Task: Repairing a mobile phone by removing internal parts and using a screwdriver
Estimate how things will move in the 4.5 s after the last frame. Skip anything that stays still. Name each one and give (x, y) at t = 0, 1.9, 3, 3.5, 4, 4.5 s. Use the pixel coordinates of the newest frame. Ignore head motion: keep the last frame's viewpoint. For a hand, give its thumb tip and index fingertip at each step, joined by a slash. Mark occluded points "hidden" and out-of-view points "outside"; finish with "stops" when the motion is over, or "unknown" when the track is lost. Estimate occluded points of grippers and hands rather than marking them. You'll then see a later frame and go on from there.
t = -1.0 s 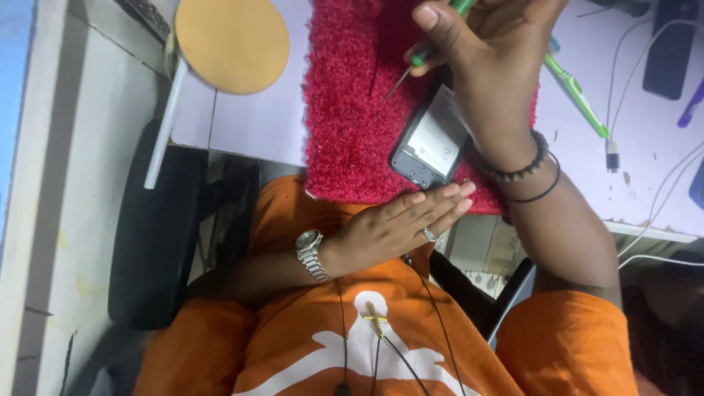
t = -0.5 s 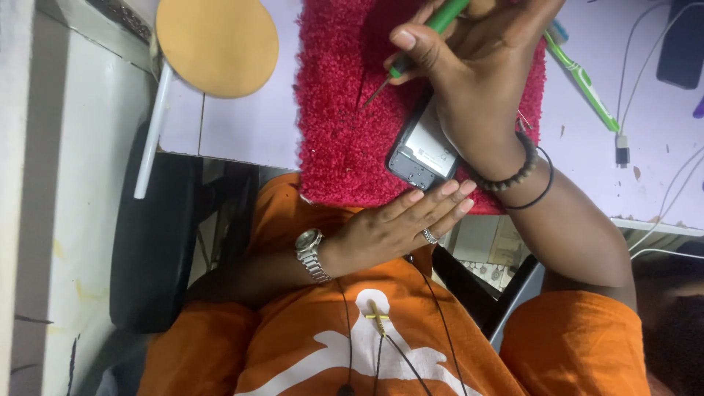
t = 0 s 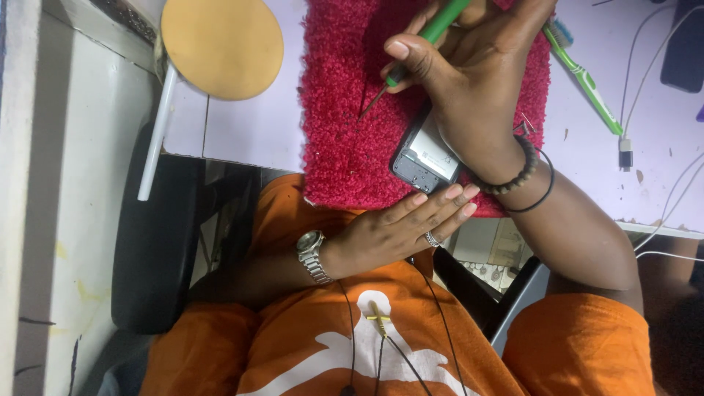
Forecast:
green-handled screwdriver: (424, 38) (517, 156) (486, 166) (491, 163) stops
left hand: (436, 229)/(475, 205) (441, 233)/(470, 210) (430, 214)/(407, 167) (433, 208)/(408, 164) stops
right hand: (394, 34)/outside (585, 154)/(489, 156) (442, 193)/(466, 165) (455, 191)/(502, 146) (451, 188)/(477, 139) (454, 188)/(494, 137)

